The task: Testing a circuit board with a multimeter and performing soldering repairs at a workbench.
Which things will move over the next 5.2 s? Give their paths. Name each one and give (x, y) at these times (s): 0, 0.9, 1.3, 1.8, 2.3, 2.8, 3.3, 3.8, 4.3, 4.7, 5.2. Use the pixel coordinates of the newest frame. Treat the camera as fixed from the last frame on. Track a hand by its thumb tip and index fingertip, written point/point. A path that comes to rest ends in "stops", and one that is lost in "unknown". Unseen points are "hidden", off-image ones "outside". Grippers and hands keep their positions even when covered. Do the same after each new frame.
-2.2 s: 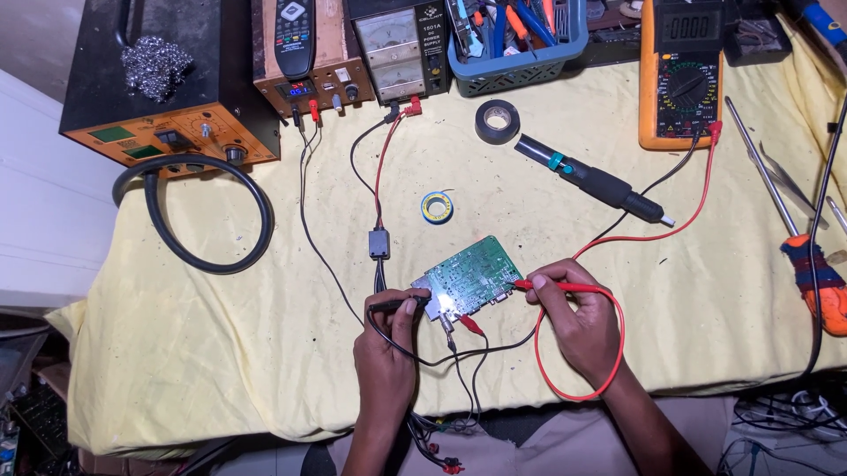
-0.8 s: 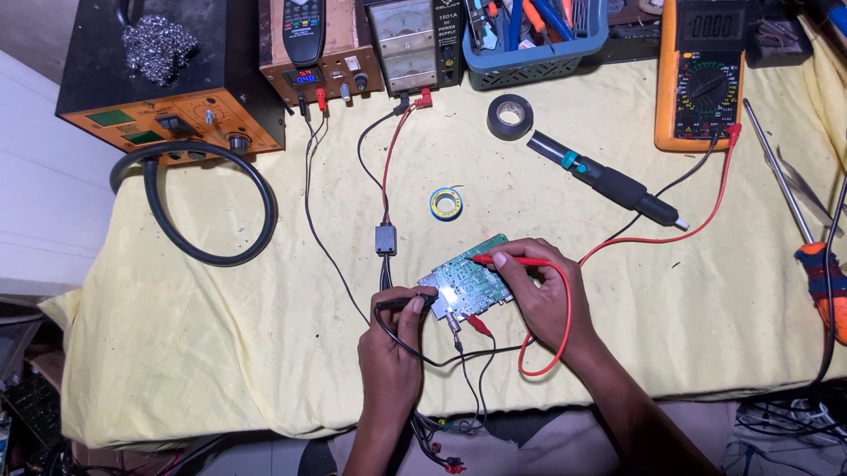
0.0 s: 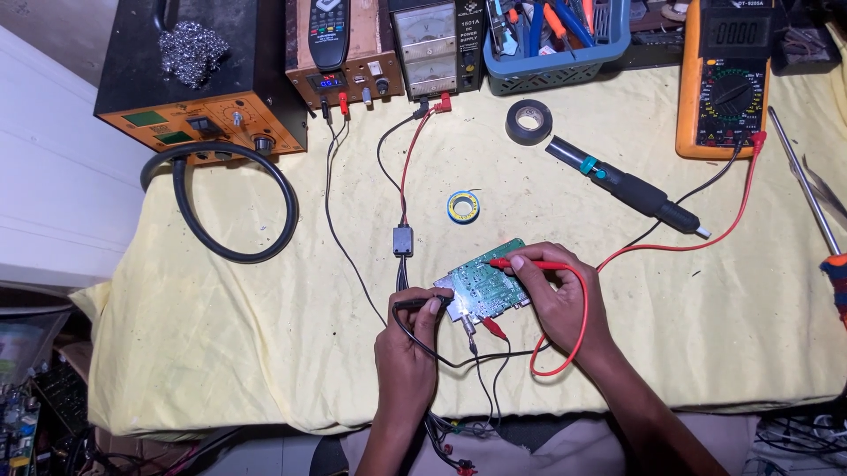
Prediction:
red multimeter probe: (523, 264) (551, 286) (563, 290) (557, 292) (555, 291) (558, 290) (557, 287) (541, 298) (549, 287) (521, 293) (503, 290)
right hand: (514, 257)/(499, 264) (553, 284)/(539, 281) (566, 283)/(550, 286) (560, 284)/(545, 287) (558, 283)/(543, 288) (557, 283)/(542, 290) (558, 281)/(543, 288) (544, 297)/(528, 287) (550, 293)/(534, 277) (526, 296)/(507, 284) (502, 291)/(481, 279)

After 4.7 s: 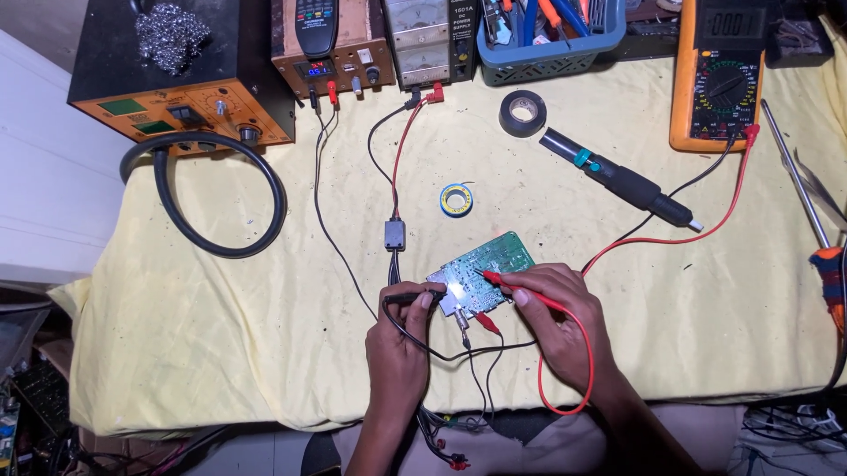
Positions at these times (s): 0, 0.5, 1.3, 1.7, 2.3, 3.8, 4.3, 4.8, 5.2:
red multimeter probe: (513, 288) (495, 285) (494, 284) (495, 285) stops
right hand: (518, 292)/(499, 279) (494, 286)/(474, 274) (494, 287)/(473, 275) (495, 287)/(474, 275) (495, 287)/(475, 274) (497, 284)/(476, 273) stops

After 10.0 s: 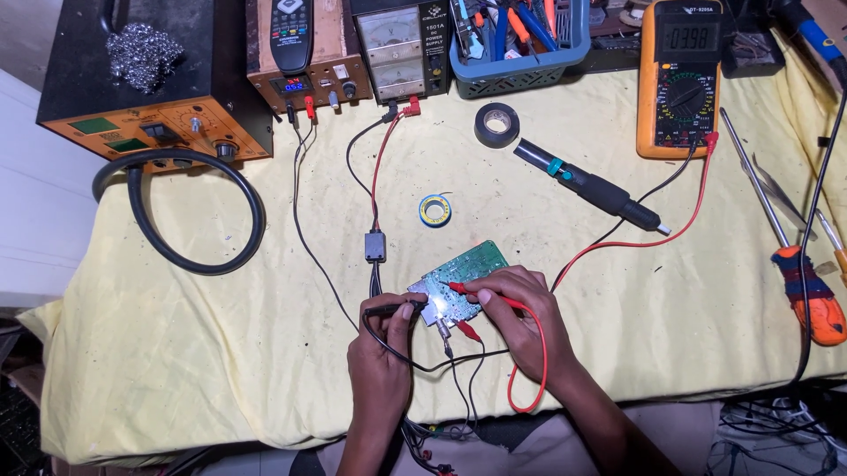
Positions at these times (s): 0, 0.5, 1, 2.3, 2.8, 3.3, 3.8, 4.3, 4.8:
red multimeter probe: (482, 294) (481, 293) (503, 277) (511, 255) (510, 243) stops
right hand: (483, 292)/(463, 289) (483, 292)/(462, 288) (506, 276)/(485, 267) (513, 243)/(493, 253) (514, 227)/(493, 243) stops

